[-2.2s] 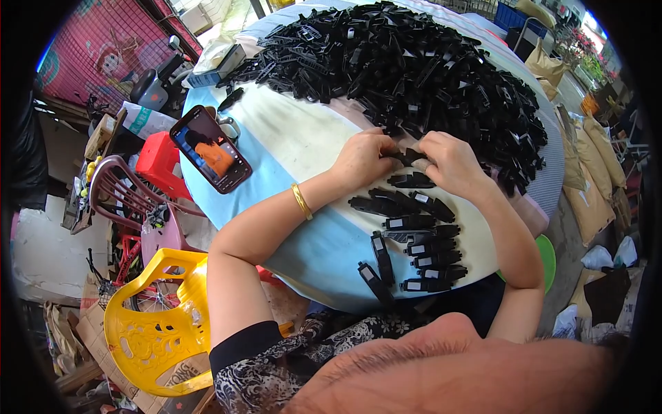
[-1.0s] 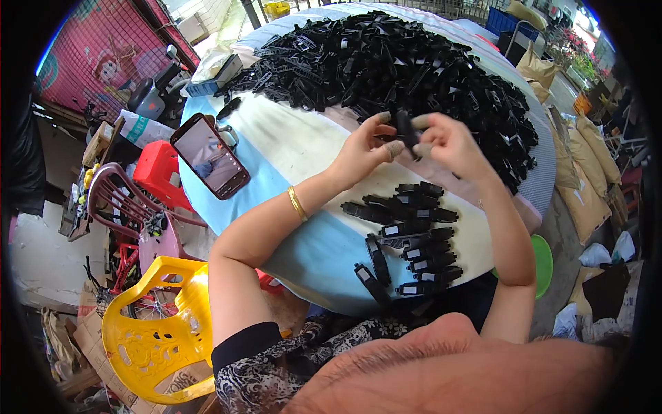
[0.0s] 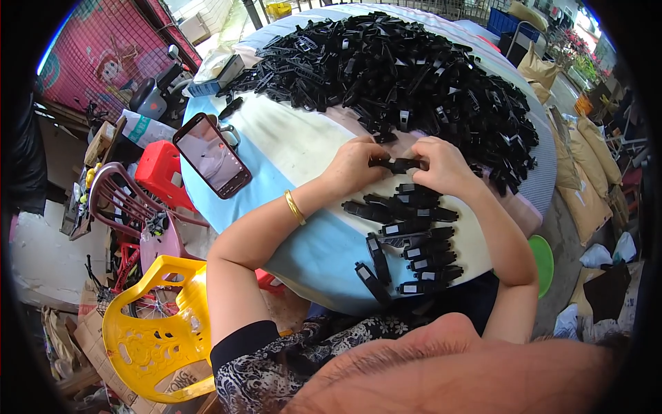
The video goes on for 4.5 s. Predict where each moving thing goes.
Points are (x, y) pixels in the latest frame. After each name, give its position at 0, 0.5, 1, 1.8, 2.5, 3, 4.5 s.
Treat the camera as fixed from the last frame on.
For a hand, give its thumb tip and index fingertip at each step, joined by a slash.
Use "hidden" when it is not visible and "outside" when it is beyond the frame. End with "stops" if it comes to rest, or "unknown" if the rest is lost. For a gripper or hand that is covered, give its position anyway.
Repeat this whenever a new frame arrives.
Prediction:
black plastic clip: (393, 165) (394, 167) (414, 188) stops
black plastic clip: hidden hidden hidden (404, 168) (399, 170) (400, 168) (410, 186)
left hand: (380, 173)/(383, 157) (385, 175)/(384, 165) (402, 186)/(405, 177) (390, 176)/(400, 160) (390, 181)/(394, 166) (389, 180)/(394, 167) (391, 161)/(396, 146)
right hand: (415, 171)/(409, 161) (413, 170)/(406, 163) (431, 133)/(432, 120) (449, 155)/(443, 151) (411, 157)/(411, 144) (401, 155)/(395, 130) (447, 163)/(439, 151)

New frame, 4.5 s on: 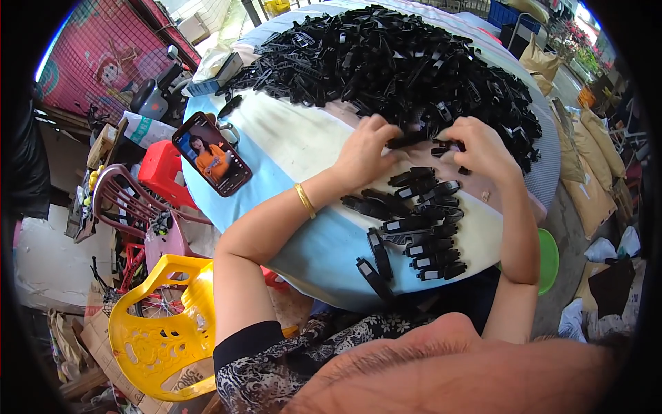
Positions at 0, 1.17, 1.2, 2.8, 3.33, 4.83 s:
black plastic clip: (408, 139) (400, 152) (401, 153) (413, 178) stops
black plastic clip: hidden hidden hidden (340, 95) (391, 154) (400, 199)
left hand: (392, 155)/(397, 140) (383, 157)/(396, 146) (384, 159)/(395, 148) (338, 106)/(333, 98) (379, 157)/(385, 145) (405, 162)/(412, 143)
right hand: (449, 157)/(441, 144) (411, 156)/(405, 142) (411, 158)/(406, 145) (427, 149)/(415, 131) (416, 160)/(412, 151) (447, 148)/(445, 136)

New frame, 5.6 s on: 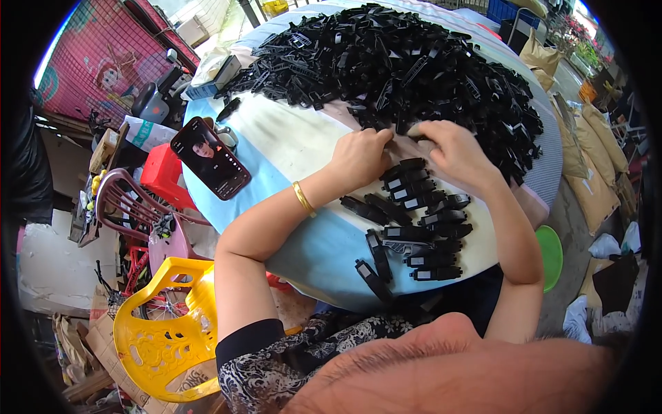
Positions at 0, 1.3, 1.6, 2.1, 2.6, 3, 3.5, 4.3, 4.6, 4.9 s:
black plastic clip: (391, 146) (406, 161) (446, 183) (446, 183) (446, 183) (446, 183) (446, 183) hidden hidden hidden
black plastic clip: hidden hidden (418, 133) (406, 148) (402, 155) (404, 152) (404, 157) hidden hidden hidden
left hand: (382, 155)/(383, 140) (394, 167)/(394, 157) (409, 161)/(406, 151) (400, 165)/(400, 147) (391, 159)/(398, 146) (388, 159)/(390, 147) (399, 166)/(397, 159) (464, 302)/(480, 254) (456, 338)/(496, 298) (416, 131)/(421, 106)
right hand: (429, 148)/(419, 139) (424, 157)/(420, 154) (436, 139)/(427, 133) (450, 154)/(453, 150) (418, 151)/(407, 130) (434, 155)/(424, 145) (408, 163)/(406, 156) (481, 262)/(477, 237) (514, 294)/(492, 263) (484, 303)/(482, 268)

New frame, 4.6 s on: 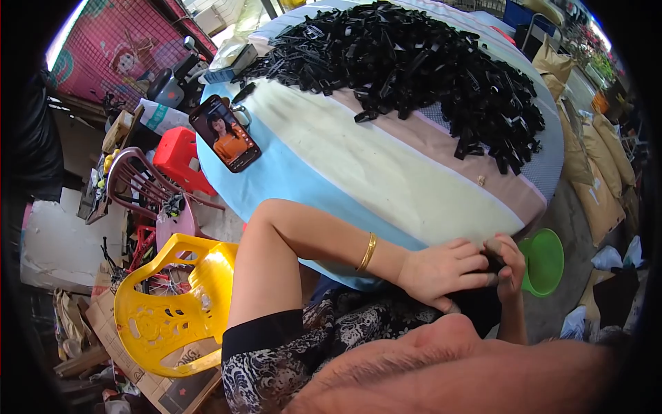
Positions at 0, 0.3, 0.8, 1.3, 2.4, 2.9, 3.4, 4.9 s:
left hand: (447, 318)/(487, 280) (414, 117)/(419, 93) (264, 48)/(248, 56) (294, 49)/(288, 56) (416, 56)/(378, 56) (251, 66)/(233, 80) (310, 55)/(301, 54) (448, 200)/(460, 187)
right hand: (505, 275)/(486, 247) (475, 283)/(476, 251) (479, 244)/(473, 230) (467, 256)/(470, 239) (395, 152)/(386, 134) (374, 162)/(372, 140) (380, 155)/(370, 135) (461, 137)/(460, 121)

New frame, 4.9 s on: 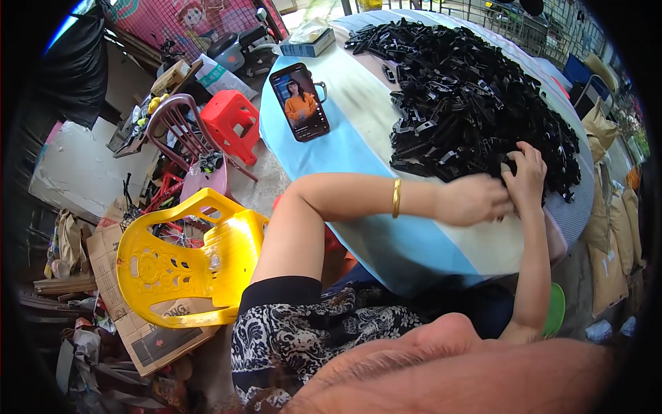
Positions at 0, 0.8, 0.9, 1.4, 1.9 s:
black plastic clip: hidden (476, 211) (477, 213) (468, 228) (467, 227)
small black plastic buckle: hidden (497, 229) (491, 227) (495, 227) (479, 231)
left hand: (488, 220)/(501, 212) (460, 218)/(473, 202) (460, 220)/(475, 204) (451, 227)/(460, 214) (453, 227)/(460, 220)
right hand: (508, 170)/(511, 156) (505, 227)/(493, 215) (497, 228)/(496, 214) (497, 238)/(498, 224) (481, 239)/(477, 228)

